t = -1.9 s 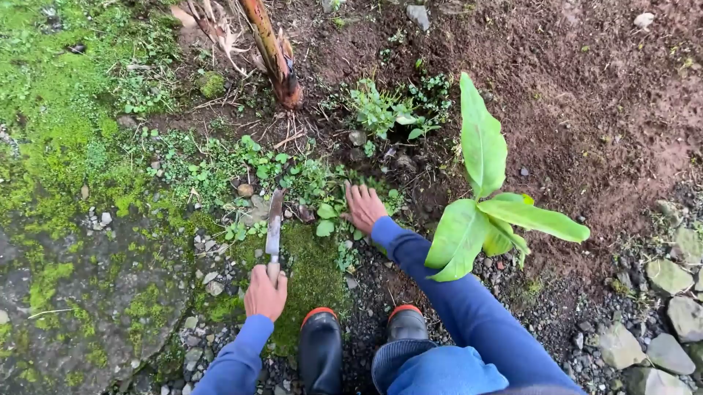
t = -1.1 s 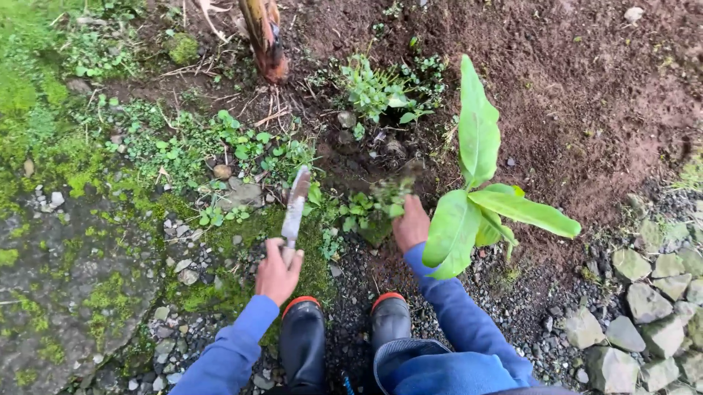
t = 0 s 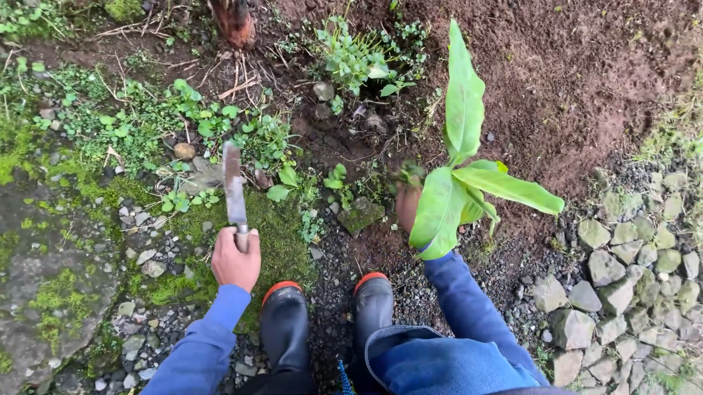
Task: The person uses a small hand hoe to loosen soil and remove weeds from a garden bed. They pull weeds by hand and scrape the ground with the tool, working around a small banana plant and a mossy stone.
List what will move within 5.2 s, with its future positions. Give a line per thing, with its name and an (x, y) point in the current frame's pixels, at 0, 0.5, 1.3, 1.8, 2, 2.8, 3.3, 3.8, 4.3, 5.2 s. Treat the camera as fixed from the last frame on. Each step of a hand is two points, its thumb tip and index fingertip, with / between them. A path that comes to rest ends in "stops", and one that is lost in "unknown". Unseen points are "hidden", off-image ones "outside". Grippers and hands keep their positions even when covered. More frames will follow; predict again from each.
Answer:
rusty-bladed weeding knife: (236, 200) (231, 206) (236, 205) (235, 204) (236, 206) (245, 211) (248, 214) (249, 218) (311, 242) (299, 224)
bunch of leafy green weeds: (408, 176) (369, 168) (331, 176) (362, 162) (325, 189) (371, 152) (354, 164) (369, 164) (382, 149) (383, 156)
left hand: (253, 234)/(240, 234) (249, 242)/(235, 244) (258, 244)/(243, 238) (263, 246)/(242, 240) (264, 247)/(242, 241) (260, 251)/(244, 243) (262, 255)/(247, 248) (256, 256)/(248, 250) (313, 259)/(311, 271) (299, 258)/(293, 259)
right hand: (387, 192)/(393, 185) (375, 184)/(382, 174) (342, 186)/(341, 177) (363, 184)/(370, 173) (343, 209)/(346, 190) (367, 166)/(380, 149) (346, 196)/(341, 184) (346, 220)/(353, 209) (372, 174)/(376, 145) (355, 215)/(360, 200)

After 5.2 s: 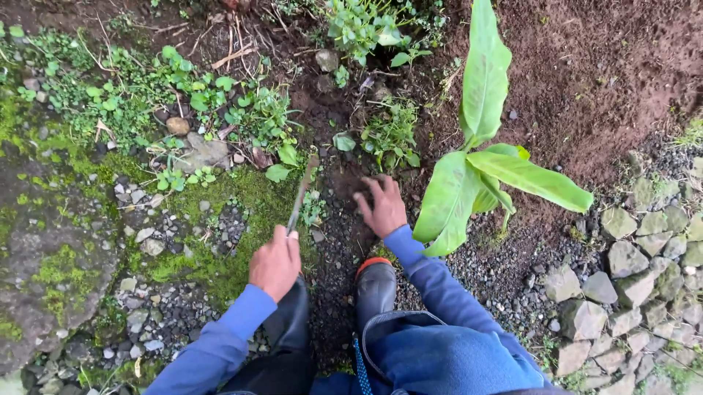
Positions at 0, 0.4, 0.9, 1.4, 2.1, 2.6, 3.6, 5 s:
rusty-bladed weeding knife: (298, 205) (263, 204) (263, 204) (263, 206) (264, 203) (264, 201) (266, 206) (266, 207)
broad-leaved weed sprig: (283, 162) (283, 162) (283, 162) (283, 162) (283, 162) (283, 162) (339, 139) hidden
left hand: (296, 241)/(291, 240) (270, 234)/(260, 238) (269, 235)/(260, 239) (269, 236)/(259, 238) (269, 234)/(259, 237) (270, 233)/(258, 236) (270, 235)/(260, 239) (271, 238)/(259, 244)
right hand: (359, 196)/(364, 180) (392, 148)/(388, 135) (397, 148)/(397, 148) (383, 163)/(381, 154) (331, 183)/(329, 180) (366, 160)/(360, 134) (360, 158)/(355, 153) (287, 154)/(289, 141)

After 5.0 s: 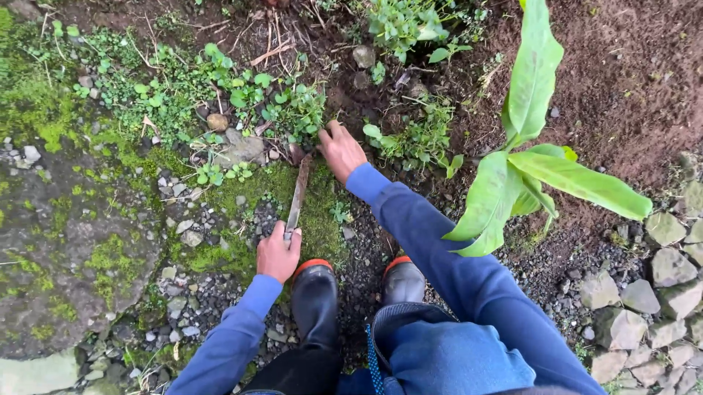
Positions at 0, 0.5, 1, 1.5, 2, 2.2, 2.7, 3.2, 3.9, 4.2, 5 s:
rusty-bladed weeding knife: (298, 202) (297, 202) (295, 198) (297, 199) (298, 199) (297, 199) (293, 188) (269, 204) (187, 282) (180, 260) (183, 233)
left hand: (302, 233)/(291, 238) (302, 232)/(291, 237) (300, 230)/(290, 235) (302, 232)/(292, 236) (301, 230)/(290, 237) (302, 230)/(292, 237) (287, 213)/(285, 216) (266, 228)/(264, 235) (206, 298)/(211, 314) (207, 275)/(211, 282) (223, 241)/(181, 246)
right hand: (318, 150)/(320, 136) (400, 120)/(404, 119) (335, 194)/(337, 173) (346, 213)/(342, 207) (408, 152)/(413, 120) (360, 182)/(345, 157) (354, 182)/(349, 176) (343, 195)/(338, 180) (243, 174)/(241, 173) (239, 171)/(238, 167) (216, 174)/(210, 174)

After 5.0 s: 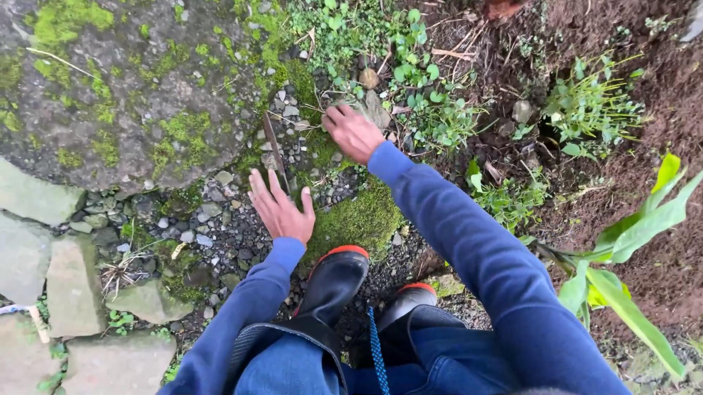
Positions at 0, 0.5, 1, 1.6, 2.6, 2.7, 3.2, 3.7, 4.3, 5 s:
bushy small-leaved weed clump: (448, 122) (448, 122) (448, 122) (448, 122) (429, 136) (445, 152) hidden hidden hidden hidden
right hand: (337, 125)/(328, 121) (368, 111)/(362, 107) (370, 173)/(356, 167) (361, 193)/(360, 189) (443, 151)/(443, 154) (458, 169)/(464, 174) (519, 186)/(521, 191) (431, 151)/(446, 160) (417, 121)/(421, 128) (467, 71)/(458, 80)

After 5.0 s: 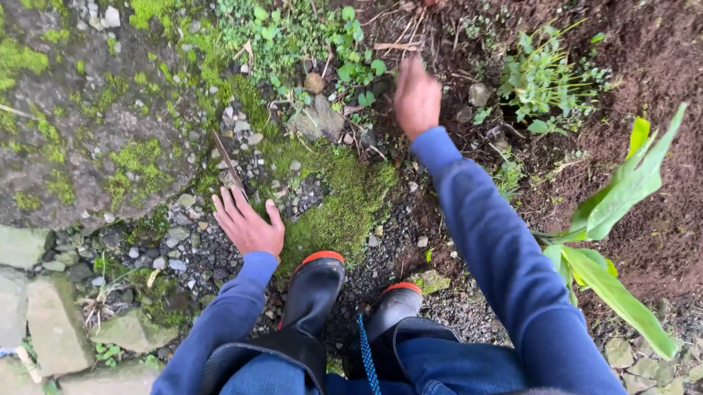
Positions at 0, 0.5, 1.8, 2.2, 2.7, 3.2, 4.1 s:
round-leaved weed clump: (356, 60) (350, 48) outside outside outside (342, 20) (390, 36)
right hand: (406, 63)/(401, 73) (366, 72)/(369, 71) outside (321, 40)/(340, 30) outside (349, 25)/(354, 26) (377, 66)/(377, 66)

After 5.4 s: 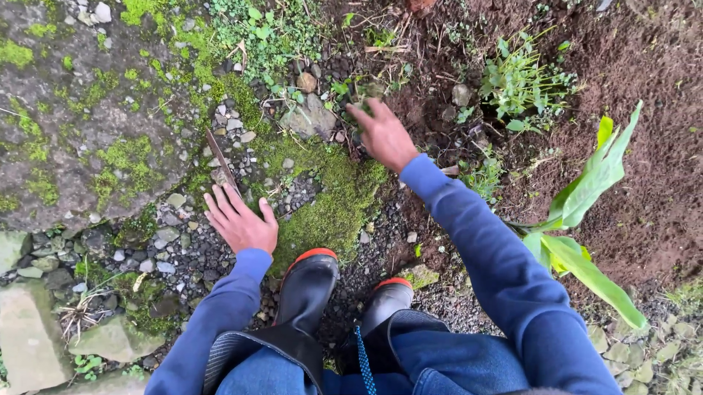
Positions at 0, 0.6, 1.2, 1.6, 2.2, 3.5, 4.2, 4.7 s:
right hand: (364, 122)/(348, 109) (376, 112)/(370, 103) (421, 71)/(421, 64) (395, 78)/(392, 79) (379, 72)/(379, 68) (400, 94)/(394, 91) (345, 93)/(329, 72) (366, 54)/(367, 48)

